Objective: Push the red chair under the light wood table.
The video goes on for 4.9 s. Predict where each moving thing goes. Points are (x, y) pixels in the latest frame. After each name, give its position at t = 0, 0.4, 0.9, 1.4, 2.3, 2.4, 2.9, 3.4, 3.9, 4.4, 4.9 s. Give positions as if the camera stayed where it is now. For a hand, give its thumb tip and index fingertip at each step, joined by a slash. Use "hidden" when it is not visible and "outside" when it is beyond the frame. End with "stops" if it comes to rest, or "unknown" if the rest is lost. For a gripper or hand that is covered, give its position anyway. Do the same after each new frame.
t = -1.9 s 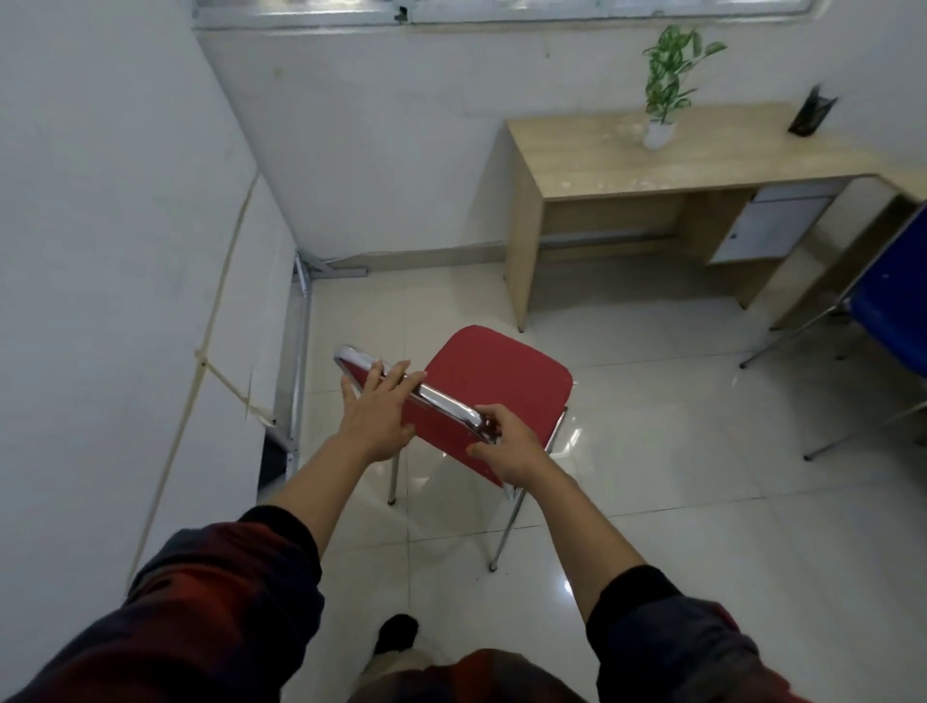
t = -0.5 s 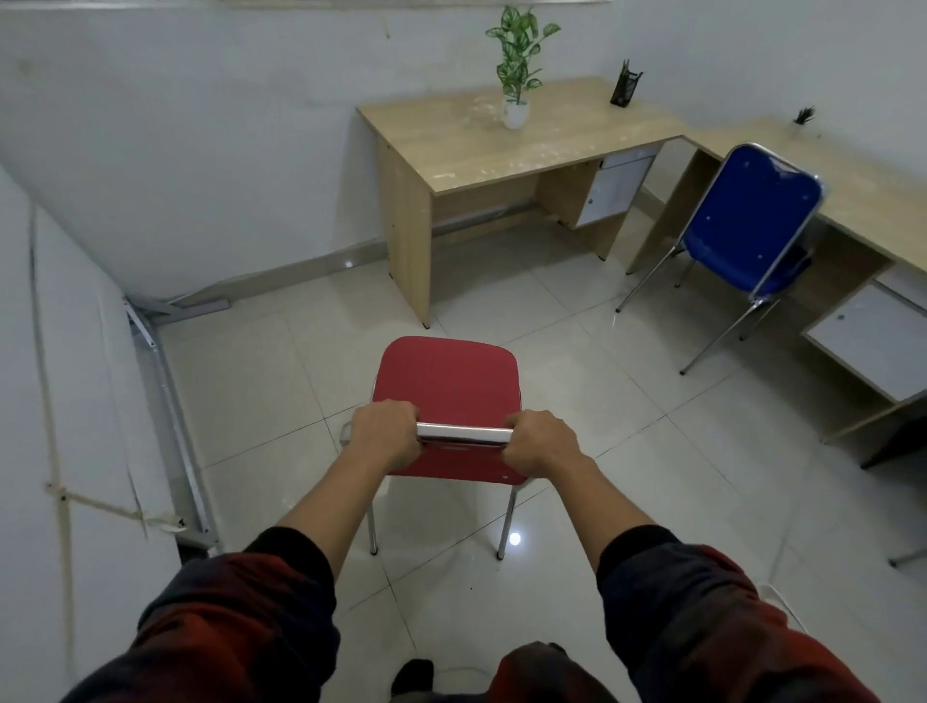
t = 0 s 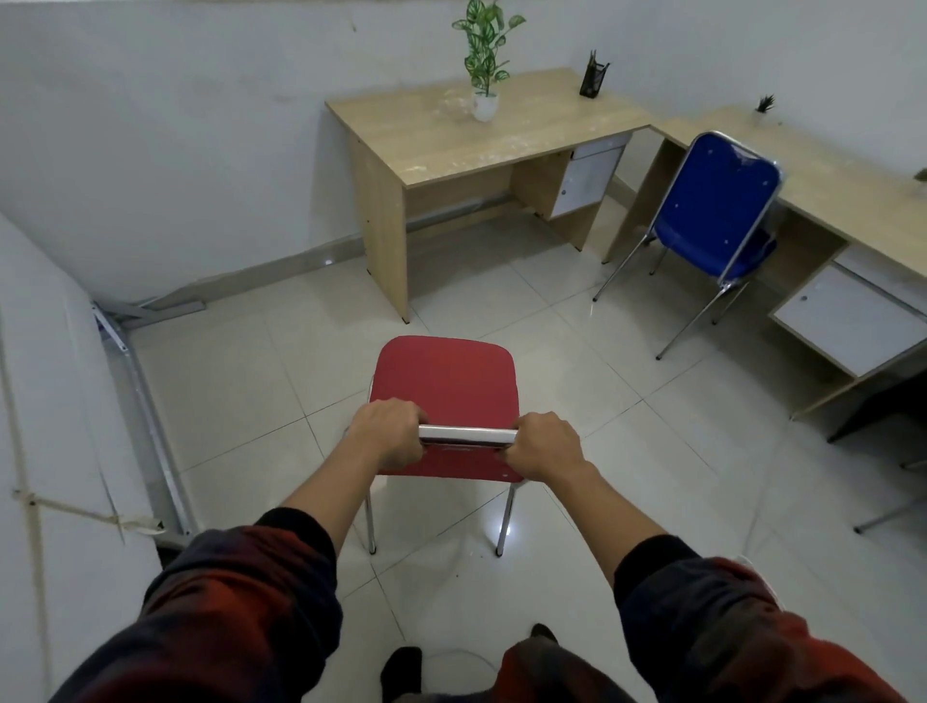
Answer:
red chair with chrome frame: (443, 420) (479, 427) (502, 395) (535, 369) (592, 363) (596, 361) (569, 328) (563, 289) (554, 265) (573, 237) (608, 232)
left hand: (417, 441)/(426, 435) (437, 440)/(449, 438) (484, 411)/(489, 405) (518, 363)/(526, 354) (585, 369)/(588, 353) (583, 366)/(587, 353) (514, 319)/(525, 314) (560, 283)/(553, 277) (545, 272)/(550, 266) (538, 242)/(543, 240) (598, 236)/(596, 234)
right hand: (509, 448)/(517, 446) (526, 472)/(539, 461) (568, 427)/(558, 413) (591, 375)/(588, 366) (649, 367)/(644, 363) (646, 367)/(644, 363) (581, 332)/(583, 325) (613, 284)/(611, 275) (600, 278)/(595, 272) (593, 250)/(589, 248) (638, 235)/(634, 231)

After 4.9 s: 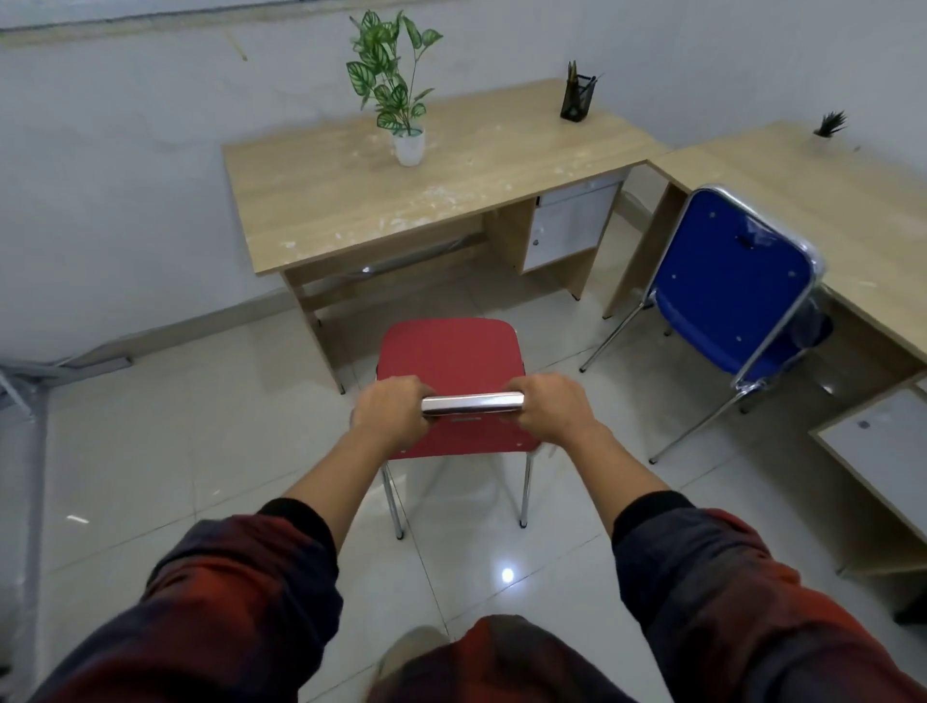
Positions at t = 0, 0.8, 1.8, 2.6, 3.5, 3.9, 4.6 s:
red chair with chrome frame: (455, 400) (473, 383) (476, 339) (444, 279) (511, 287) (524, 293) (503, 269)
left hand: (432, 411)/(439, 399) (454, 396)/(452, 385) (471, 341)/(451, 334) (413, 291)/(409, 285) (493, 304)/(475, 303) (503, 307)/(489, 305) (478, 283)/(468, 279)
right hand: (503, 410)/(505, 396) (520, 391)/(522, 378) (523, 334)/(529, 328) (461, 292)/(467, 287) (547, 288)/(541, 288) (556, 291)/(544, 283) (530, 267)/(520, 264)

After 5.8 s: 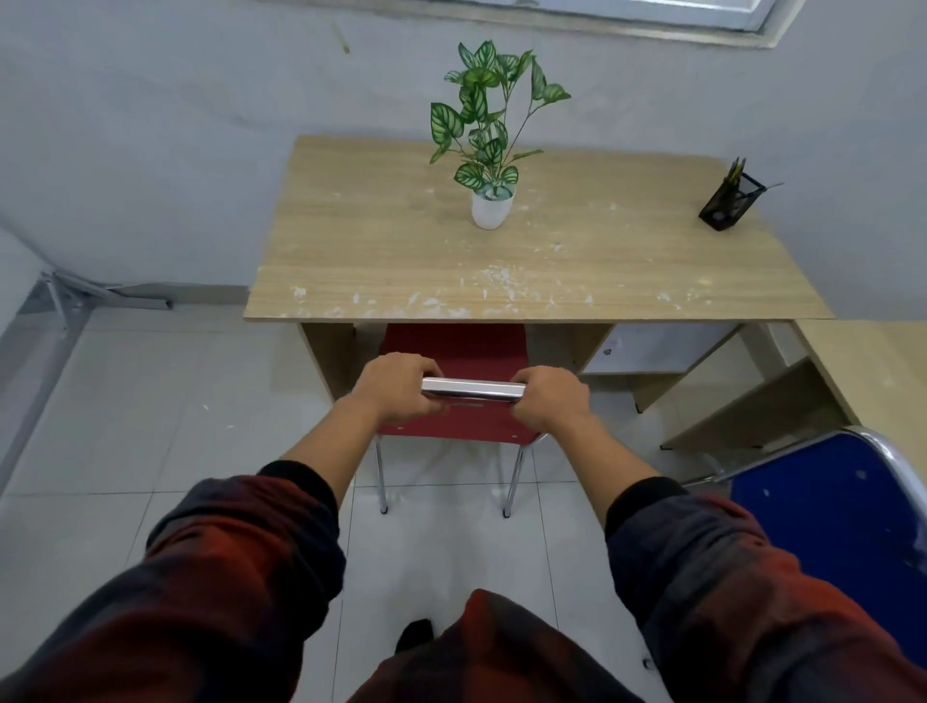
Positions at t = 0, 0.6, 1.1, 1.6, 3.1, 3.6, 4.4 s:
red chair with chrome frame: (453, 387) (480, 370) (494, 365) (486, 353) (499, 357) (498, 356) (503, 362)
left hand: (449, 405)/(443, 386) (465, 384)/(459, 369) (478, 380)/(470, 369) (467, 363)/(460, 352) (466, 360)/(471, 346) (460, 353)/(468, 340) (463, 373)/(440, 315)
right hand: (515, 409)/(504, 390) (542, 386)/(521, 377) (552, 382)/(533, 368) (538, 364)/(521, 351) (552, 370)/(530, 356) (552, 366)/(529, 353) (543, 376)/(548, 341)

